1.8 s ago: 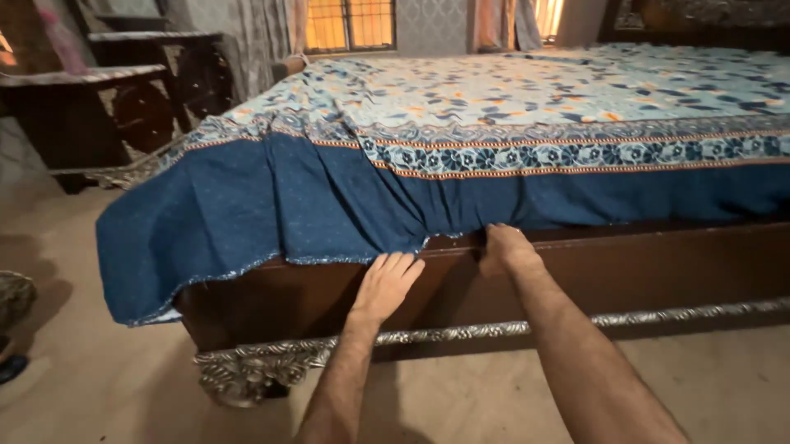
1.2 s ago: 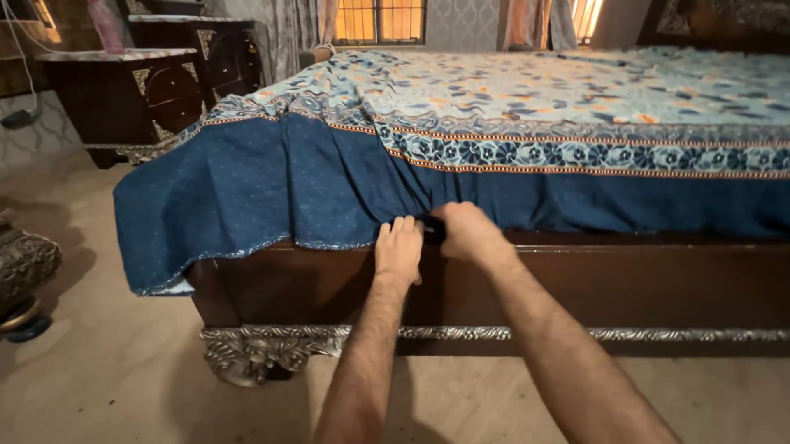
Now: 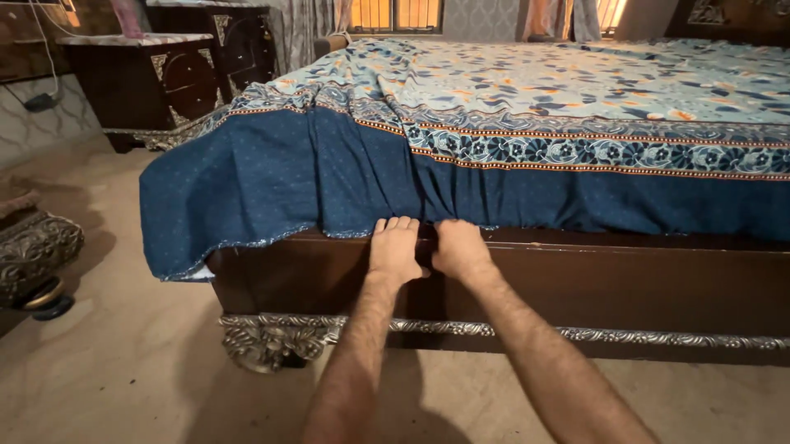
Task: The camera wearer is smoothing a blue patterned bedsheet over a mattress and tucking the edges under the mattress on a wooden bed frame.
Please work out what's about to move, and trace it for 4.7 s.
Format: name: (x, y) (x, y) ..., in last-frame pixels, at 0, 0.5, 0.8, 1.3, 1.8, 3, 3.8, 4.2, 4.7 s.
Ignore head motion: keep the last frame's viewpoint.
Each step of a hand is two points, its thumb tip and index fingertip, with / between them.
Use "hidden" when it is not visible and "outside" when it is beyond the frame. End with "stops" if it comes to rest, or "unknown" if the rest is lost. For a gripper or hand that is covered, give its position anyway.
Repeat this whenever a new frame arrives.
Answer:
blue leaf-patterned bedsheet: (494, 118) (481, 123) (477, 114) (452, 121) (442, 127) (442, 130) (435, 125) (451, 113) (508, 90)
left hand: (425, 271)/(414, 232) (350, 168)/(324, 150) (312, 218)/(314, 180) (364, 243)/(363, 229) (357, 262)/(359, 230) (317, 249)/(317, 233) (325, 249)/(326, 234) (318, 257)/(318, 237) (338, 267)/(325, 264)
right hand: (440, 253)/(440, 240) (397, 193)/(409, 194) (358, 227)/(362, 225) (384, 272)/(389, 235) (385, 276)/(390, 234) (399, 272)/(396, 235) (345, 276)/(344, 230) (344, 273)/(345, 227) (353, 279)/(357, 265)

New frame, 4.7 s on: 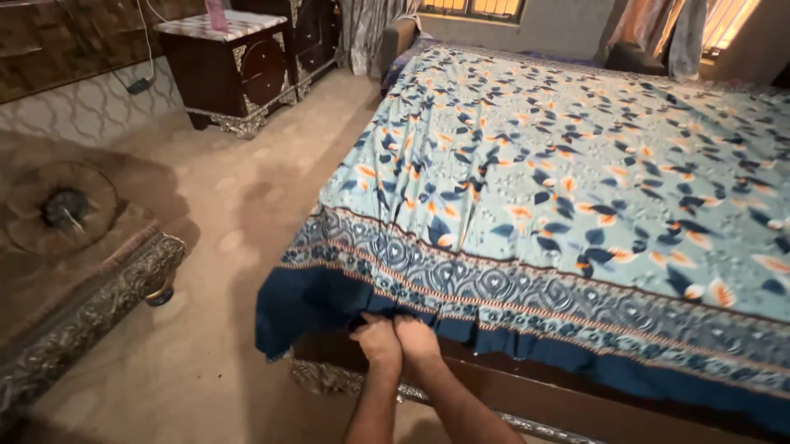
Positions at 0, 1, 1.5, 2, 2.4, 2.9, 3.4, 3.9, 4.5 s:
blue leaf-patterned bedsheet: (555, 197) (628, 198) (628, 198) (628, 198) (628, 198) (628, 198) (628, 198) (524, 123) (539, 130)
left hand: (385, 323)/(374, 316) (447, 122)/(459, 72) (448, 96)/(467, 46) (425, 96)/(448, 62) (436, 112)/(465, 85) (464, 133)/(500, 114) (469, 214)/(496, 205) (435, 222)/(449, 218) (421, 256)/(431, 254)
right hand: (396, 345)/(400, 328) (512, 120)/(533, 51) (514, 123)/(536, 74) (487, 121)/(515, 85) (482, 136)/(516, 109) (485, 170)/(525, 145) (468, 239)/(499, 224) (451, 259)/(456, 262) (417, 279)/(423, 286)

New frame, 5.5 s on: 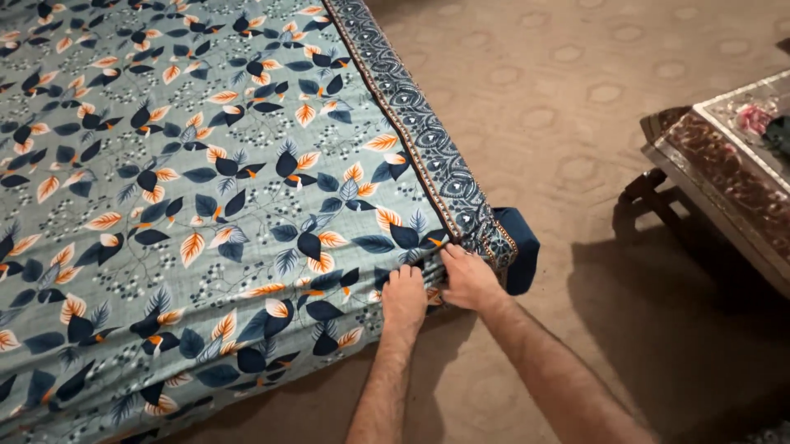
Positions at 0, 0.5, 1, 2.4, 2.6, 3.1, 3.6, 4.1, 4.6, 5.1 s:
blue leaf-patterned bedsheet: (216, 197) (227, 213) (235, 227) (217, 239) (211, 240) (212, 250) (208, 255) (199, 259) (195, 270) (206, 272)
left hand: (422, 283)/(419, 278) (429, 298)/(409, 256) (434, 293)/(411, 278) (425, 323)/(411, 296) (424, 318)/(408, 299) (467, 356)/(453, 321) (444, 348)/(434, 310) (455, 369)/(439, 320) (451, 354)/(448, 318) (464, 375)/(449, 332)
right hand: (444, 284)/(441, 254) (429, 287)/(445, 241) (428, 280)/(444, 256) (422, 305)/(430, 286) (424, 307)/(427, 290) (433, 293)/(445, 299) (456, 335)/(464, 312) (445, 322)/(481, 305) (439, 313)/(467, 308) (490, 319)/(493, 303)

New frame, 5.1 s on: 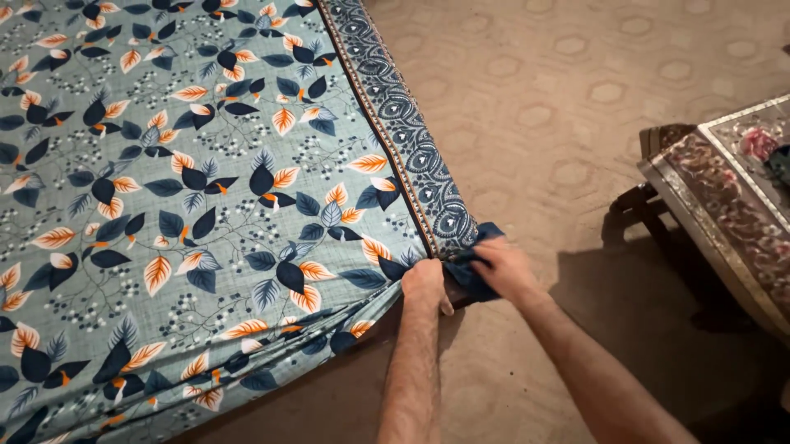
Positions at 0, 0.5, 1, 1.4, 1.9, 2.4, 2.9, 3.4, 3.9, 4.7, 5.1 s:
blue leaf-patterned bedsheet: (204, 203) (210, 195) (205, 200) (194, 197) (185, 193) (178, 203) (174, 192) (178, 203) (186, 199) (176, 197) (180, 196)
left hand: (446, 313)/(434, 276) (469, 284)/(449, 281) (447, 275)/(437, 280) (446, 279)/(442, 285) (439, 302)/(436, 279) (421, 314)/(413, 292) (405, 290)/(404, 268) (371, 322)/(369, 303) (383, 315)/(375, 288) (358, 331)/(348, 301) (372, 355)/(353, 310)
right hand: (474, 263)/(478, 249) (460, 273)/(466, 272) (470, 320)/(469, 278) (480, 313)/(467, 290) (500, 308)/(496, 295) (444, 301)/(428, 272) (419, 316)/(408, 282) (396, 344)/(389, 284) (417, 326)/(417, 297) (433, 314)/(435, 284) (439, 318)/(435, 284)

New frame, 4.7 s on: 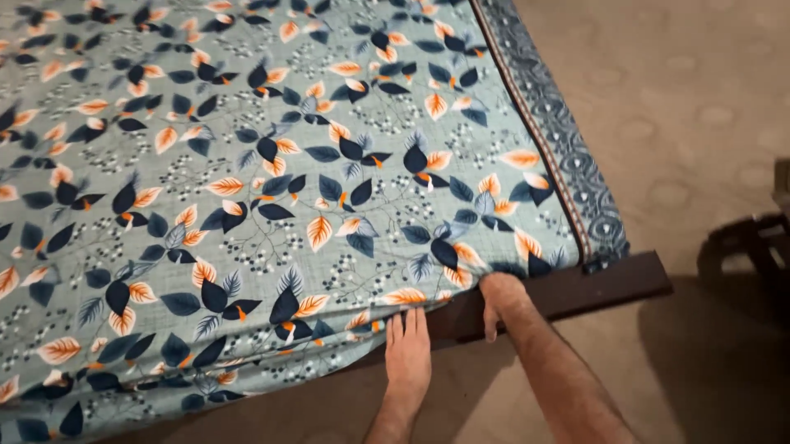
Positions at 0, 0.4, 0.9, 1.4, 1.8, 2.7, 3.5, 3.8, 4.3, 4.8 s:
blue leaf-patterned bedsheet: (284, 179) (287, 179) (282, 160) (306, 153) (307, 156) (243, 179) (214, 189) (186, 197) (183, 209) (164, 194)
left hand: (421, 337)/(417, 307) (431, 364)/(416, 316) (438, 292)/(437, 264) (369, 314)/(359, 291) (380, 289)/(364, 286) (348, 349)/(319, 309) (320, 320)/(327, 315) (226, 363)/(231, 345) (238, 384)/(228, 342) (238, 336)/(242, 332)
right hand: (495, 338)/(499, 309) (501, 343)/(500, 308) (462, 324)/(451, 289) (415, 338)/(406, 294) (395, 339)/(406, 293) (410, 327)/(414, 290) (336, 349)/(325, 308) (284, 365)/(267, 326) (278, 376)/(278, 343) (293, 351)/(290, 325)

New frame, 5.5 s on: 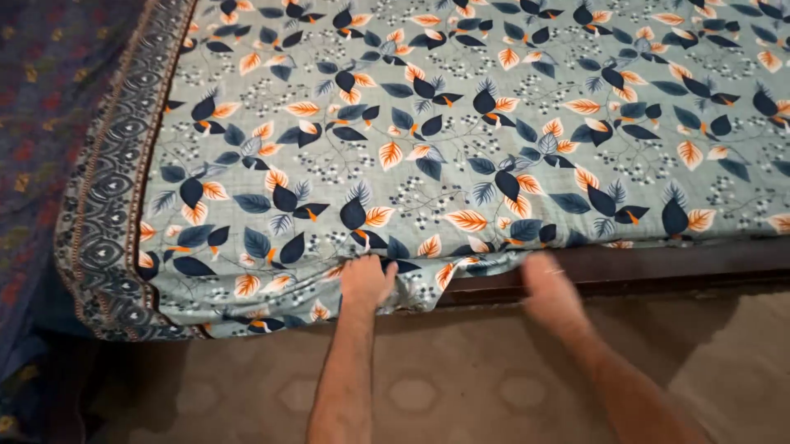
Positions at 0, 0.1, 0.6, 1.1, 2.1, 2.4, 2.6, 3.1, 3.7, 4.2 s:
blue leaf-patterned bedsheet: (420, 142) (418, 145) (411, 143) (384, 137) (381, 153) (384, 160) (378, 153) (415, 155) (396, 171) (403, 169)
left hand: (398, 270)/(377, 260) (399, 266)/(380, 271) (412, 280)/(395, 286) (357, 294)/(356, 294) (348, 330)/(346, 308) (338, 356)/(336, 318) (357, 341)/(353, 297) (248, 321)/(266, 300) (221, 309)/(228, 296) (214, 298)/(208, 299)
right hand: (531, 294)/(527, 258) (477, 320)/(476, 273) (457, 323)/(459, 282) (457, 320)/(464, 272) (375, 332)/(372, 302) (382, 345)/(380, 321) (389, 344)/(387, 319) (453, 317)/(453, 299) (271, 370)/(288, 307) (242, 370)/(277, 329)

